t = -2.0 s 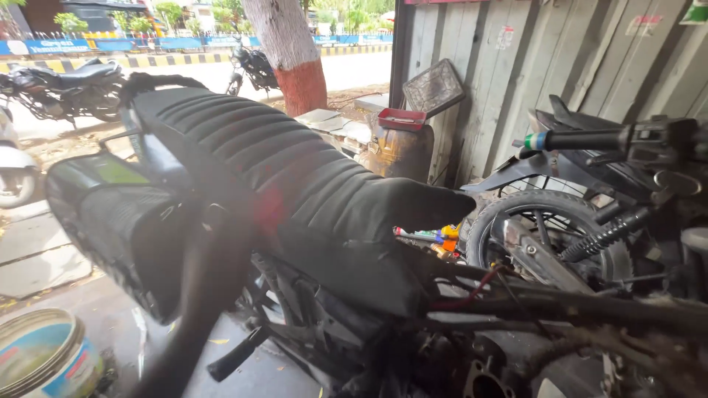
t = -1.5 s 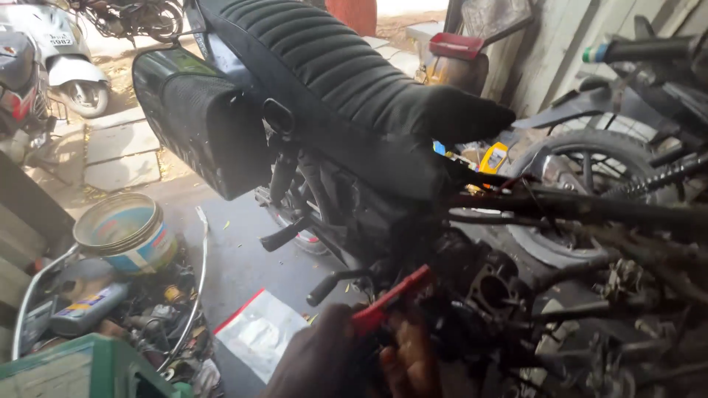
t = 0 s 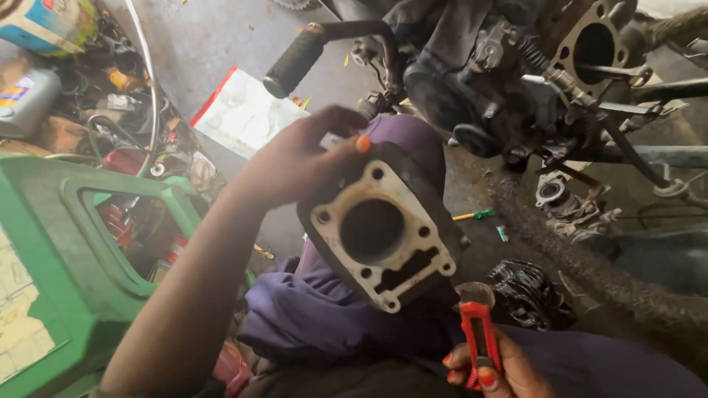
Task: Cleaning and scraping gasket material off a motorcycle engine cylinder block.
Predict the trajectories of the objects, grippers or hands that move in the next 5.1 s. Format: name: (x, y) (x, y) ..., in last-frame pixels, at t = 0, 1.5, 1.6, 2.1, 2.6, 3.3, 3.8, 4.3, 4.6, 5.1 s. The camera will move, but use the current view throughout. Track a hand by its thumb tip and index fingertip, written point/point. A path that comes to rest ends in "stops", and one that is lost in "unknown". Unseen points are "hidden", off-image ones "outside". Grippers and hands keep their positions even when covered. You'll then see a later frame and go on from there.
red utility knife: (480, 341) (521, 348) (521, 344) (513, 343) (502, 342) (473, 342) (479, 346) (574, 360) (520, 337) (490, 344)
engine cylinder block: (378, 230) (374, 213) (374, 210) (385, 200) (393, 206) (388, 205) (390, 207) (396, 198) (409, 206) (400, 206)
left hand: (365, 145)/(362, 125) (362, 247)/(287, 174) (360, 242)/(291, 167) (369, 226)/(309, 149) (373, 233)/(313, 154) (372, 231)/(310, 155) (374, 234)/(313, 157) (377, 225)/(313, 146) (378, 226)/(352, 128) (363, 224)/(342, 135)
right hand: (488, 361)/(478, 324) (555, 364)/(512, 348) (541, 354)/(505, 341) unknown

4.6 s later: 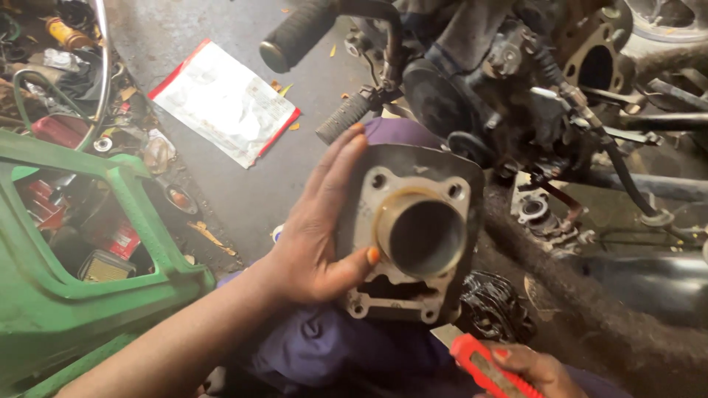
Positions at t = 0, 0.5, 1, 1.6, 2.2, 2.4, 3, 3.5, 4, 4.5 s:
red utility knife: (494, 374) (460, 377) (462, 376) (464, 377) (463, 378) (459, 376) (462, 378) (461, 379) (456, 380) (454, 374)
engine cylinder block: (410, 232) (399, 231) (399, 231) (395, 231) (398, 229) stops
left hand: (373, 251)/(354, 136) (354, 247)/(339, 143) (354, 249)/(342, 145) (355, 250)/(339, 146) (360, 249)/(345, 145) (357, 250)/(343, 148) (358, 248)/(346, 147) stops
right hand: (509, 355)/(488, 367) (479, 377)/(466, 368) outside/(466, 374) outside/(475, 376) outside/(462, 374) outside/(468, 370) outside/(471, 364) outside/(472, 372) outside/(458, 366) outside/(457, 367)

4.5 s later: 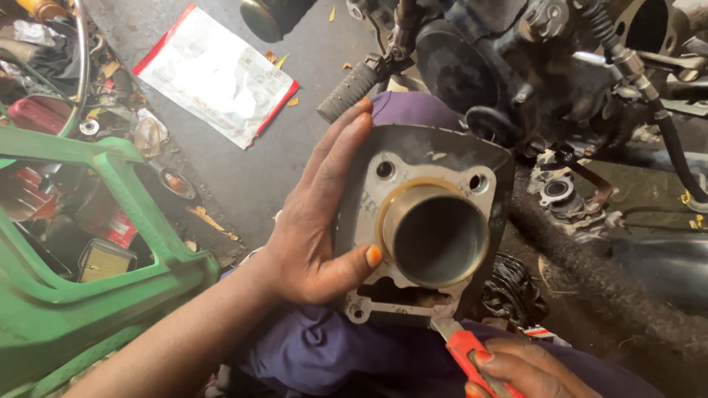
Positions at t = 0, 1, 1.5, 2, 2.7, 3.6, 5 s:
red utility knife: (479, 367) (476, 369) (473, 376) (477, 369) (474, 372) (475, 371) (498, 360)
engine cylinder block: (424, 228) (427, 226) (433, 226) (441, 221) (448, 222) (453, 220) (453, 225)
left hand: (376, 251)/(355, 123) (380, 247)/(359, 122) (380, 244)/(364, 112) (390, 243)/(365, 116) (401, 240)/(376, 116) (405, 239)/(385, 101) (403, 241)/(384, 114)
right hand: outside/(483, 361) outside/(484, 359) (472, 391)/(486, 363) (487, 367)/(477, 382) (484, 365)/(470, 381) (483, 372)/(469, 375) (475, 355)/(497, 341)

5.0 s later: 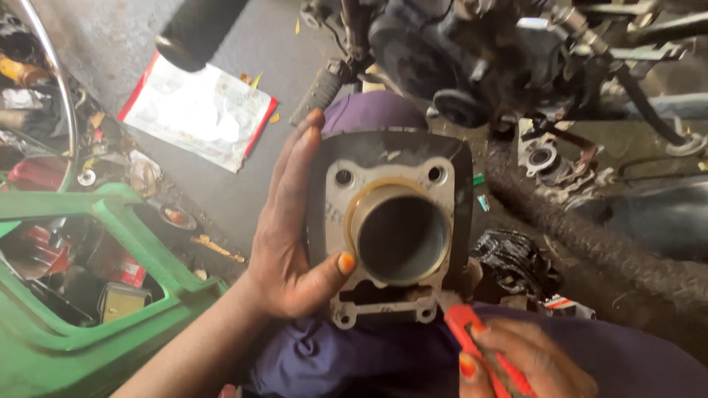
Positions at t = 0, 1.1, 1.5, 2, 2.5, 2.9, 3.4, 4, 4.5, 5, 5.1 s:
red utility knife: (483, 347) (484, 347) (483, 346) (495, 346) (492, 346) (488, 344) (493, 346) (487, 353) (482, 357) (500, 358) (498, 379)
engine cylinder block: (393, 229) (396, 226) (393, 226) (398, 220) (397, 225) (399, 223) (402, 224) (403, 226) (402, 225) (414, 228) (416, 234)
left hand: (348, 254)/(304, 136) (353, 251)/(308, 134) (351, 250)/(307, 123) (355, 249)/(307, 127) (354, 252)/(309, 123) (358, 249)/(309, 128) (360, 250)/(313, 129) (364, 253)/(313, 130) (362, 254)/(313, 130) (375, 262)/(318, 128) (378, 263)/(321, 134)
right hand: (461, 346)/(479, 328) (469, 340)/(480, 326) (467, 343)/(488, 328) (472, 339)/(491, 324) (468, 336)/(487, 324) (466, 340)/(487, 327) (474, 339)/(492, 324) (472, 341)/(489, 327) (463, 347)/(489, 331) (477, 342)/(503, 326) (488, 360)/(513, 345)

